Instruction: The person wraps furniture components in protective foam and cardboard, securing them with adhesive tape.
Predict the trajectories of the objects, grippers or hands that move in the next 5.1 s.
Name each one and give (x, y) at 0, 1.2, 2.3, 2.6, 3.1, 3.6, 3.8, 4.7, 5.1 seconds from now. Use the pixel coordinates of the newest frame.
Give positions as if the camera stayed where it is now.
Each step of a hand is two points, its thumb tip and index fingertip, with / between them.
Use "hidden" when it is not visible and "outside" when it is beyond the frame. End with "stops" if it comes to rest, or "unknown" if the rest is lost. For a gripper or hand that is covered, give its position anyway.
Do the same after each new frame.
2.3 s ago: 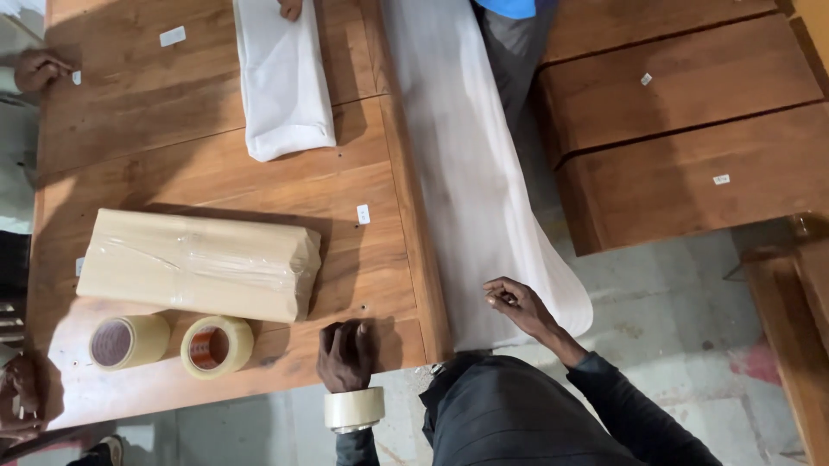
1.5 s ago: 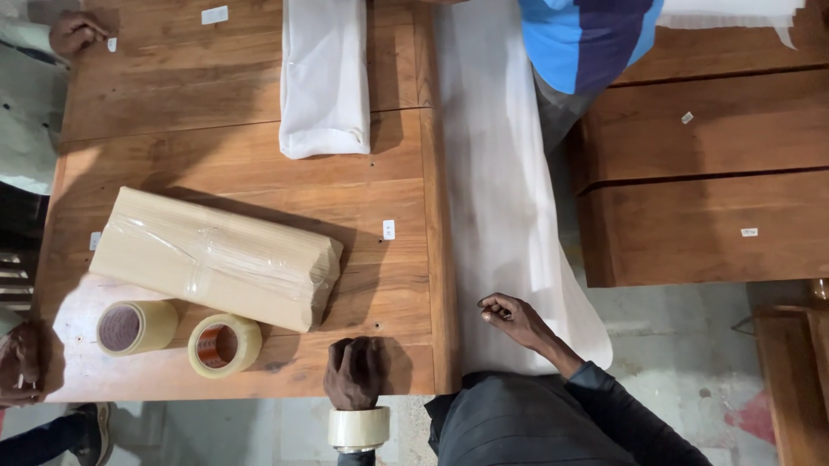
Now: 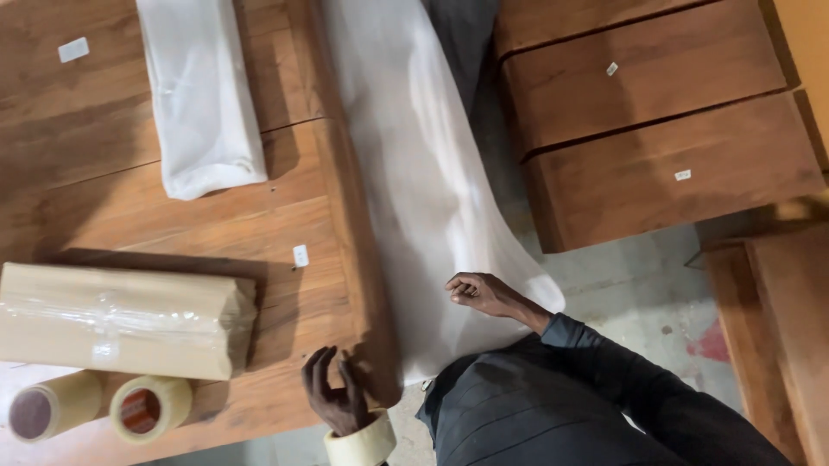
stack of corrugated cardboard sheets: hidden hidden outside outside outside outside outside (383, 166) (404, 296)
roll of clear packing tape: (360, 443) (479, 245) (409, 134) (399, 102) (364, 88) (381, 70) (383, 68) (554, 180) (544, 221)
left hand: (339, 357)/(330, 349) (478, 182)/(465, 184) (376, 99)/(370, 107) (365, 68)/(360, 78) (323, 37)/(317, 53) (340, 13)/(331, 36) (345, 12)/(333, 35) (478, 184)/(460, 211) (478, 229)/(471, 238)
right hand: (452, 299)/(449, 289) (504, 170)/(497, 172) outside (293, 2)/(281, 14) outside outside outside (331, 112)/(331, 124) (307, 226)/(301, 241)

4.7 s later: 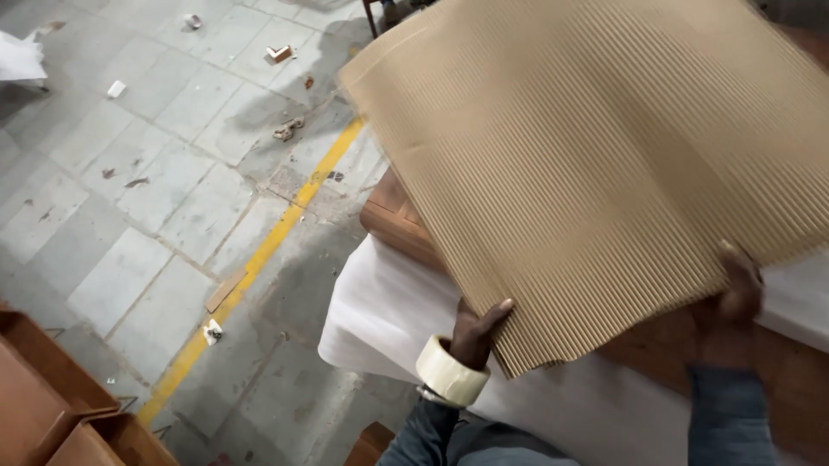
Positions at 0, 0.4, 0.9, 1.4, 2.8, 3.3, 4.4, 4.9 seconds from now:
stack of corrugated cardboard sheets: (583, 162) (474, 134) (455, 118) (476, 116) (608, 76) stops
single corrugated cardboard sheet: hidden hidden hidden hidden (654, 78) (669, 59) (767, 171) (768, 160)
white foam-wrapped furniture part: (793, 298) (793, 298) (793, 298) (793, 298) (743, 267) (765, 346) (815, 427) (827, 362)
roll of clear packing tape: (452, 371) (434, 346) (410, 328) (404, 340) (627, 160) (667, 141) (652, 324) (658, 313)
left hand: (510, 303)/(504, 280) (479, 289)/(479, 282) (467, 273)/(468, 260) (484, 299)/(474, 277) (738, 71)/(773, 51) (814, 57)/(819, 56) (744, 335)/(762, 310) (735, 337)/(756, 319)
right hand: (725, 250)/(711, 247) (614, 152)/(605, 143) (569, 184)/(628, 171) (620, 173)/(637, 174) (672, 294)/(683, 285) (714, 381)/(735, 379) outside outside

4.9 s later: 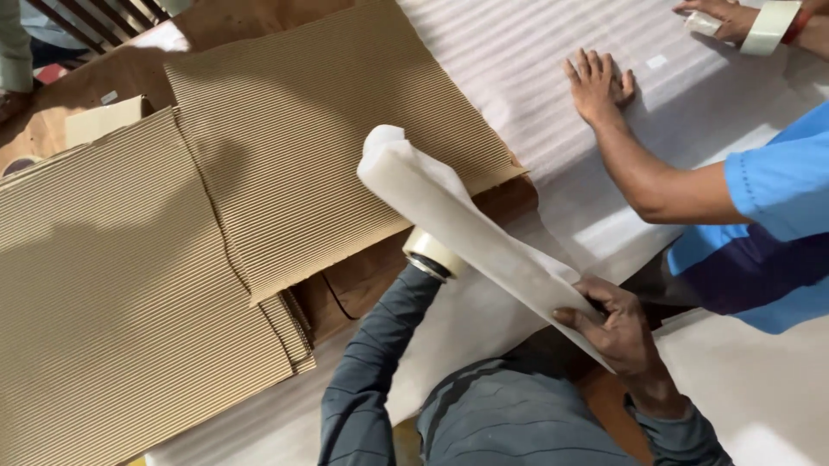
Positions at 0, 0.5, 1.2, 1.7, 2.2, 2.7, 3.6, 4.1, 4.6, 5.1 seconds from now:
single corrugated cardboard sheet: (330, 136) (344, 140) (288, 97) (384, 117) (391, 148) (334, 178) (334, 178) (341, 169) (344, 169) (353, 184)
white foam-wrapped furniture part: (479, 233) (472, 217) (477, 192) (484, 198) (448, 225) (393, 215) (380, 210) (349, 197) (366, 194) (368, 186)
roll of clear packing tape: (434, 251) (431, 268) (336, 175) (447, 239) (367, 325) (368, 366) (354, 364) (342, 356) (354, 358) (361, 359)
left hand: (475, 210)/(469, 188) (467, 221)/(468, 198) (374, 80)/(348, 47) (433, 197)/(427, 161) (394, 269)/(389, 232) (374, 297)/(365, 270) (375, 299)/(379, 273) (379, 298)/(385, 270) (387, 305)/(395, 269) (395, 295)/(397, 269)
right hand: (558, 313)/(562, 309) (549, 291)/(558, 293) (563, 286)/(575, 290) (567, 284)/(578, 285) (535, 282)/(538, 275) (430, 233)/(436, 218) (423, 235)/(420, 226) (396, 224)/(397, 215) (407, 229)/(401, 214) (411, 214)/(409, 207)

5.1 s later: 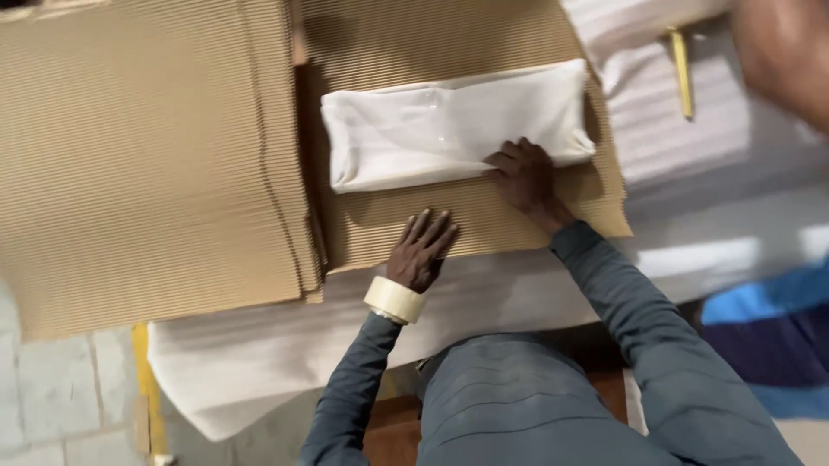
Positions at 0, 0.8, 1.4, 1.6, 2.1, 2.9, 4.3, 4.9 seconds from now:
single corrugated cardboard sheet: (453, 110) (453, 110) (453, 110) (453, 110) (453, 110) (458, 114) (467, 136) (454, 107)
roll of clear packing tape: (394, 300) (393, 302) (393, 302) (394, 302) (393, 301) (377, 278) (318, 303) (404, 260)
left hand: (445, 250)/(456, 224) (446, 253)/(455, 226) (446, 253)/(457, 226) (446, 254)/(457, 227) (445, 256)/(459, 230) (444, 216)/(443, 206) (343, 208)/(331, 178) (465, 195)/(440, 156)
right hand: (489, 172)/(491, 164) (495, 170)/(495, 161) (491, 171)/(492, 161) (489, 171)/(492, 161) (490, 172)/(489, 159) (515, 213)/(504, 195) (498, 137)/(503, 125) (496, 62)/(503, 40)

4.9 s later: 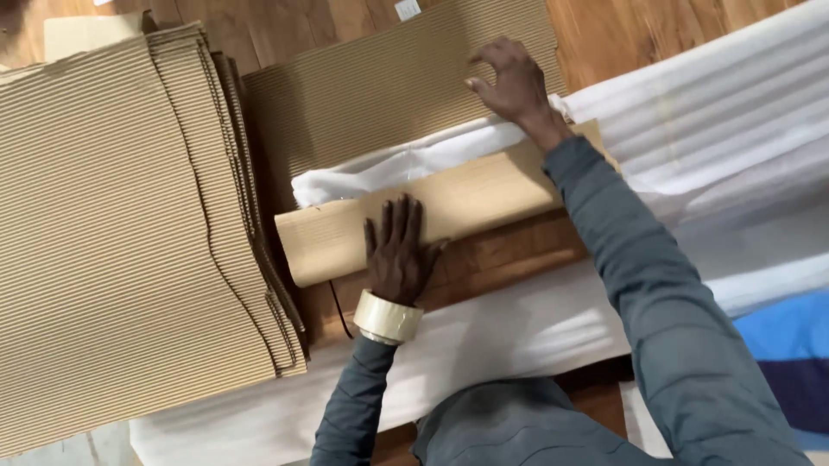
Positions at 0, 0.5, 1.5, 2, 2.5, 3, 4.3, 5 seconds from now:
single corrugated cardboard sheet: (421, 162) (434, 143) (454, 152) (454, 150) (479, 163) (469, 172) (461, 167) (461, 167)
roll of clear packing tape: (387, 317) (393, 310) (401, 283) (411, 284) (416, 165) (452, 131) (462, 163) (463, 176)
left hand: (444, 240)/(414, 202) (448, 235)/(418, 197) (447, 219)/(422, 206) (464, 224)/(442, 183) (431, 89)/(437, 85) (435, 148)/(439, 136) (440, 92)/(438, 107) (443, 91)/(437, 103)
right hand: (464, 89)/(470, 65) (414, 60)/(404, 16) (480, 190)/(473, 182) (463, 182)/(459, 175) (436, 205)/(440, 157) (464, 161)/(477, 137) (453, 197)/(490, 143) (462, 209)/(474, 175)

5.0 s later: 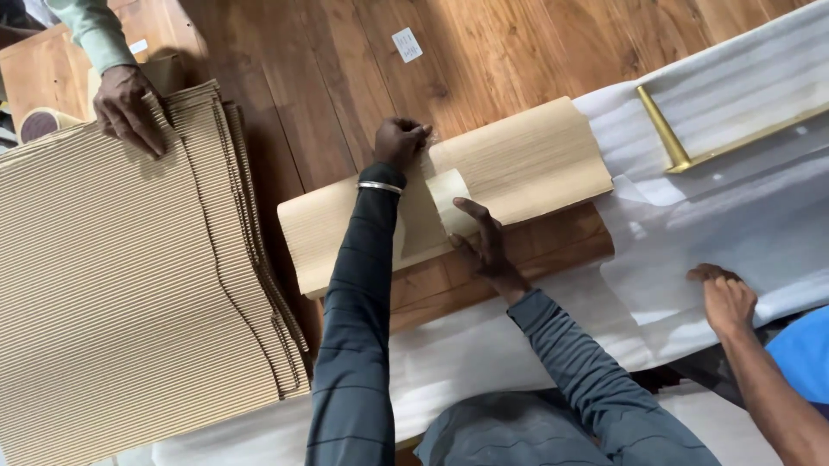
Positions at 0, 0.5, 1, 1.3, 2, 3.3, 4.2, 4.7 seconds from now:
single corrugated cardboard sheet: (444, 194) (444, 194) (444, 194) (444, 194) (451, 208) (464, 186) (422, 142) (433, 128)
roll of clear packing tape: (452, 203) (453, 207) (463, 198) (470, 209) (499, 275) (524, 263) (464, 139) (469, 167)
left hand: (429, 126)/(425, 136) (432, 136)/(418, 124) (449, 256)/(451, 242) (476, 289)/(466, 254) (483, 288)/(465, 253) (370, 278)/(334, 283) (287, 189)/(249, 204) (415, 145)/(417, 133)
right hand: (451, 236)/(460, 203) (448, 238)/(458, 205) (476, 214)/(472, 192) (482, 214)/(477, 190) (490, 256)/(484, 252) (499, 241)/(492, 243) (425, 105)/(427, 114) (451, 149)/(447, 143)

